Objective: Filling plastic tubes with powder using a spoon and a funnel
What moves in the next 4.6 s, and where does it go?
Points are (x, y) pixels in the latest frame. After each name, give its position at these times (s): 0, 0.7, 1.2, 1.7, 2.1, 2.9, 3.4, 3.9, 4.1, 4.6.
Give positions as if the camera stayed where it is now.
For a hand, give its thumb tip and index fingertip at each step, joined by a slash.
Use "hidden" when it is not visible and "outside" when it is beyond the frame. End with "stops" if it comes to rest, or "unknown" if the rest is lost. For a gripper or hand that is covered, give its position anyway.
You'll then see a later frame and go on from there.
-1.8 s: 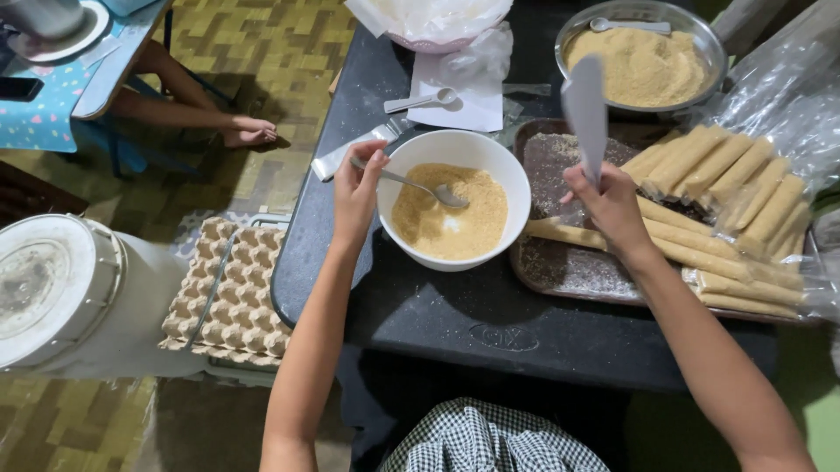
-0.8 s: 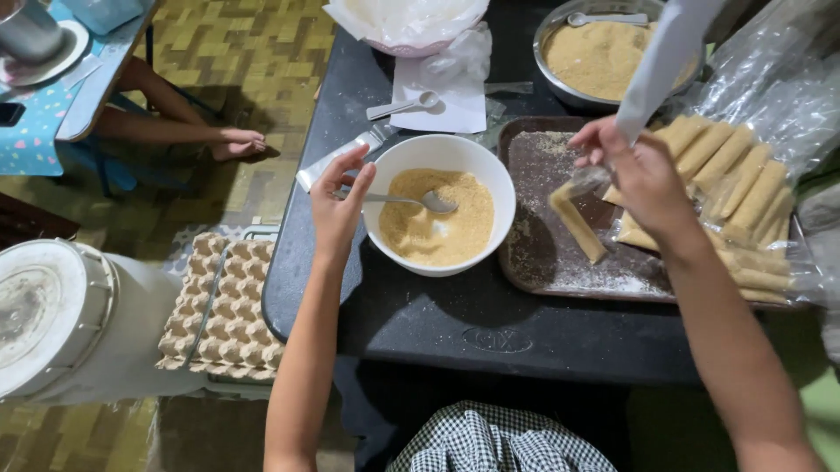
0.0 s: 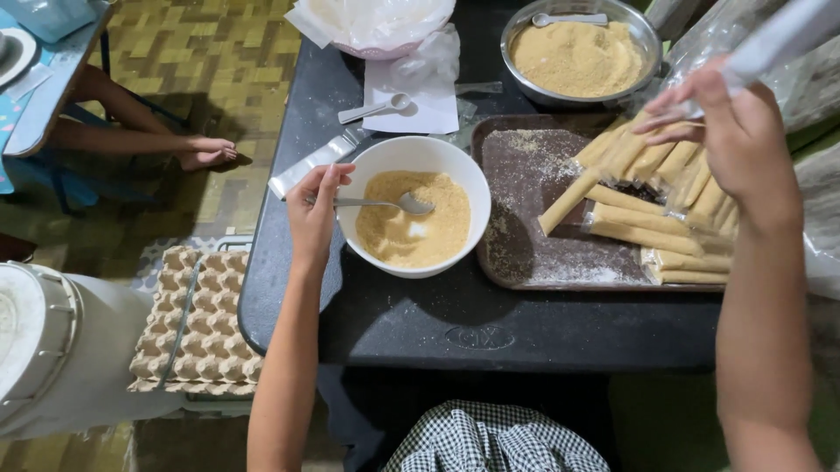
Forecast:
white paper funnel: (774, 46) (818, 219) (754, 149) (534, 118) (491, 146) (493, 166) (544, 137) (535, 135) (538, 132) (527, 147)
powder-filled plastic tube: (575, 194) (724, 245) hidden hidden hidden hidden hidden hidden hidden hidden
left hand: (334, 167)/(353, 168) (337, 169)/(356, 173) (342, 164)/(347, 161) (265, 176)/(199, 162) (273, 181)/(275, 136) (282, 161)/(296, 168) (284, 163)/(268, 144) (291, 165)/(285, 145) (298, 166)/(299, 147) (296, 159)/(317, 181)
right hand: (703, 67)/(674, 100) (821, 193)/(776, 208) (752, 152)/(719, 137) (540, 169)/(531, 188) (521, 182)/(518, 201) (516, 189)/(511, 191) (529, 178)/(529, 205) (528, 177)/(516, 186) (527, 175)/(523, 180) (516, 183)/(510, 184)

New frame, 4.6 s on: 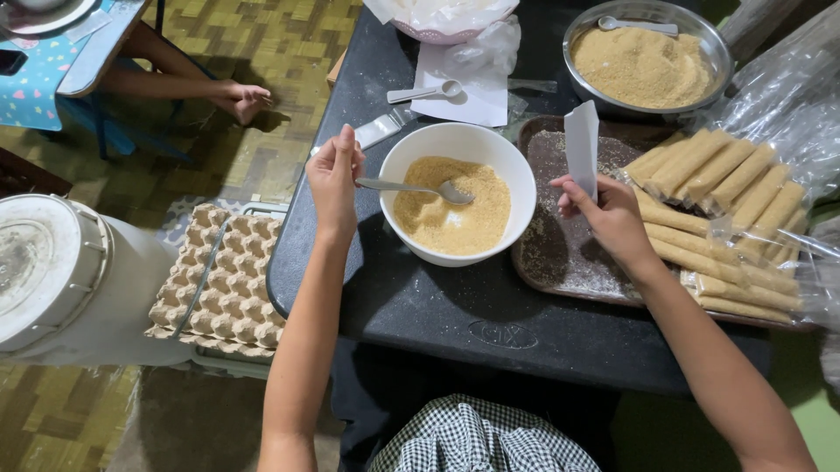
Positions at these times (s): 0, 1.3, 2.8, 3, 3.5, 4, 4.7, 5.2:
white paper funnel: (583, 148) (579, 150) (663, 156) (696, 144) (777, 136) (704, 137) (667, 108) (560, 61)
empty clear plastic tube: hidden hidden hidden hidden (600, 217) (602, 229) (610, 235) (607, 245)
left hand: (349, 129)/(364, 154) (388, 180)/(388, 169) (519, 76)/(513, 83) (616, 118)/(608, 124) (757, 165)/(749, 156) (662, 148)/(712, 109) (650, 130)/(659, 128) (568, 74)/(564, 59)
right hand: (565, 184)/(557, 184) (565, 187)/(560, 189) (599, 183)/(598, 192) (619, 179)/(610, 167) (687, 165)/(670, 142) (629, 167)/(635, 160) (610, 182)/(610, 182) (600, 193)/(597, 180)

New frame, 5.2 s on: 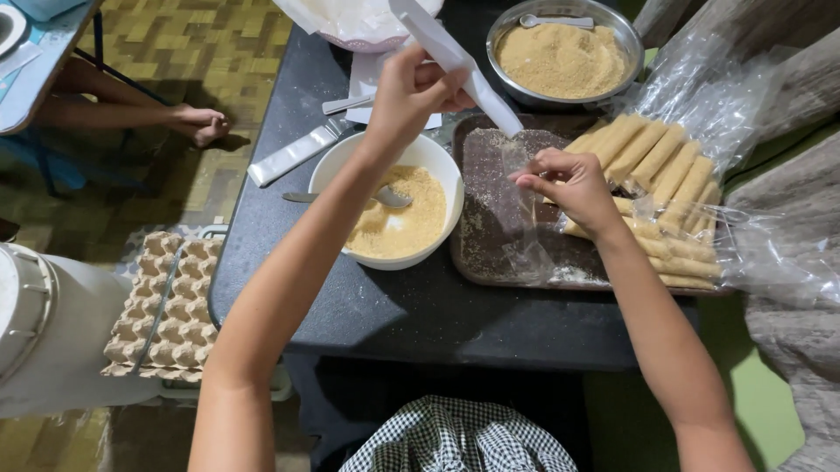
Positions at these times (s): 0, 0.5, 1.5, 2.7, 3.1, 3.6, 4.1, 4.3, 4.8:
white paper funnel: (457, 63) (454, 72) (461, 99) (457, 156) (453, 152) (451, 148) (446, 161) (447, 169) (460, 135)
empty clear plastic tube: (529, 233) (530, 232) (539, 228) (525, 226) (525, 224) (527, 228) (540, 231) (555, 235) (550, 224)
left hand: (464, 75)/(461, 60) (464, 84)/(461, 74) (483, 114)/(481, 104) (468, 168)/(475, 148) (486, 164)/(484, 158) (481, 159)/(477, 158) (473, 172)/(477, 163) (475, 182)/(478, 171) (324, 161)/(321, 130)

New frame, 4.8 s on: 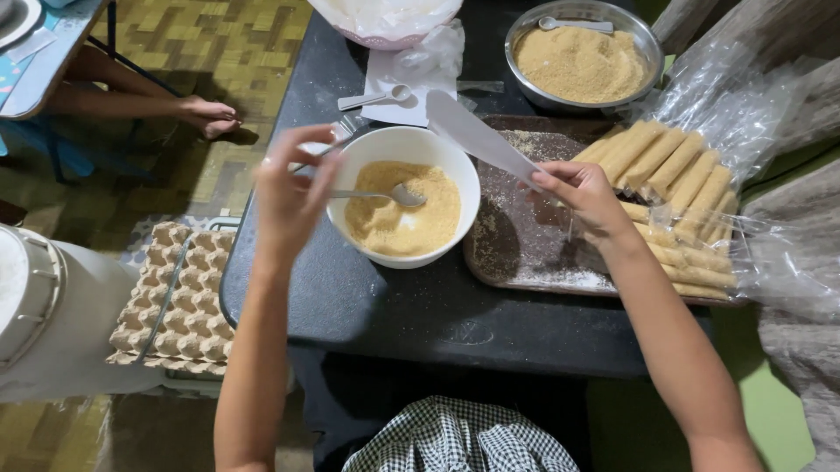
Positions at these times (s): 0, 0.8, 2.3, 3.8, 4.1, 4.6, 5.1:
metal spoon: (365, 195) (383, 180) (403, 193) (394, 210) (368, 200) (353, 198) (356, 178)
white paper funnel: (479, 136) (474, 141) (464, 155) (457, 162) (454, 163) (448, 176) (443, 175)
empty clear plastic tube: (567, 229) (565, 231) (555, 236) (531, 230) (530, 229) (532, 235) (543, 240)
left hand: (344, 158)/(342, 127) (348, 136)/(360, 123) (388, 218)/(393, 185) (390, 180)/(398, 187) (304, 150)/(333, 165) (274, 144)/(299, 149) (263, 124)/(294, 135)
right hand: (529, 180)/(524, 171) (526, 181)/(520, 177) (520, 185)/(515, 179) (515, 191)/(510, 182) (511, 194)/(507, 186) (504, 199)/(498, 185) (500, 202)/(495, 187)

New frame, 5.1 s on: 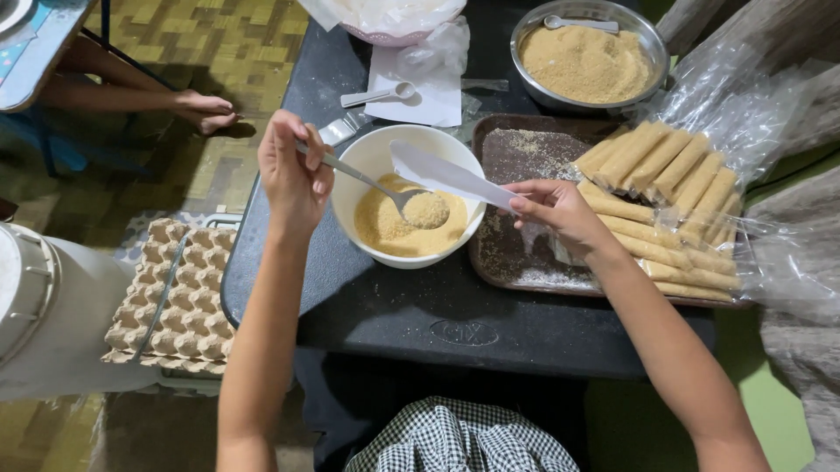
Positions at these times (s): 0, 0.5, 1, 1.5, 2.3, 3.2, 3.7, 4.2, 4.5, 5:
metal spoon: (370, 181) (354, 193) (357, 194) (356, 195) (358, 193) (368, 186) (367, 186) (372, 187) (367, 206) (361, 204)
white paper funnel: (450, 176) (449, 174) (449, 171) (445, 182) (443, 186) (443, 196) (442, 198) (448, 212) (448, 217) (446, 188)
empty clear plastic tube: (551, 243) (544, 240) (538, 237) stops
left hand: (271, 123)/(302, 135) (265, 142)/(298, 155) (268, 141)/(300, 152) (261, 143)/(297, 152) (255, 145)/(291, 153) (275, 142)/(303, 154) (277, 138)/(305, 154) (274, 139)/(302, 154) (269, 138)/(302, 162) (267, 141)/(292, 165)
right hand: (509, 204)/(503, 188) (509, 200)/(503, 185) (514, 197)/(503, 191) (511, 201)/(502, 191) (505, 205)/(499, 192) (502, 218)/(493, 206) (502, 217)/(493, 206) (503, 212)/(493, 209) (503, 210)/(494, 209) (507, 201)/(504, 189)

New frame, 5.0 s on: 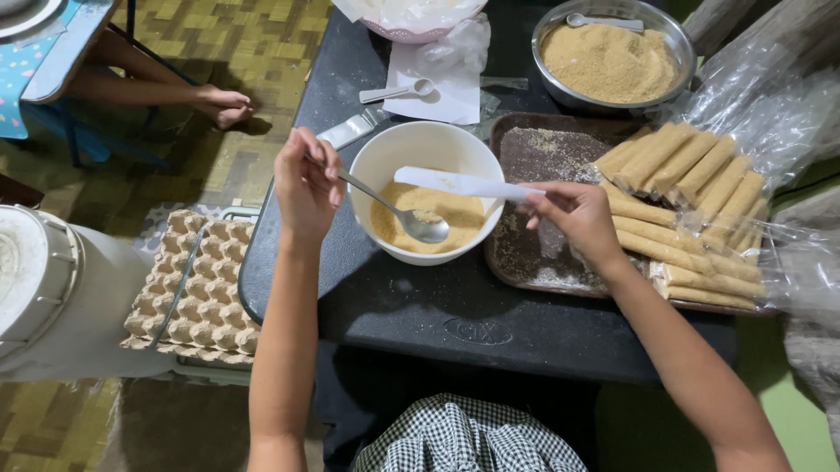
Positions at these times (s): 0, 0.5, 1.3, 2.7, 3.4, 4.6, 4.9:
metal spoon: (381, 199) (391, 196) (391, 188) (406, 199) (400, 197) (380, 185) (382, 196)
white paper funnel: (466, 185) (454, 191) (466, 183) (469, 180) (466, 165) (474, 172) (474, 173)
empty clear plastic tube: (553, 240) (549, 238) (558, 241) (579, 252) (575, 249) (566, 248) (568, 249)
left hand: (291, 134)/(315, 158) (313, 135)/(336, 159) (342, 138)/(359, 150) (438, 167)/(431, 172) (420, 157)/(416, 128) (332, 149)/(352, 165) (331, 154)/(352, 168)
right hand: (527, 199)/(524, 188) (514, 215)/(511, 201) (537, 190)/(529, 187) (524, 212)/(521, 196) stops

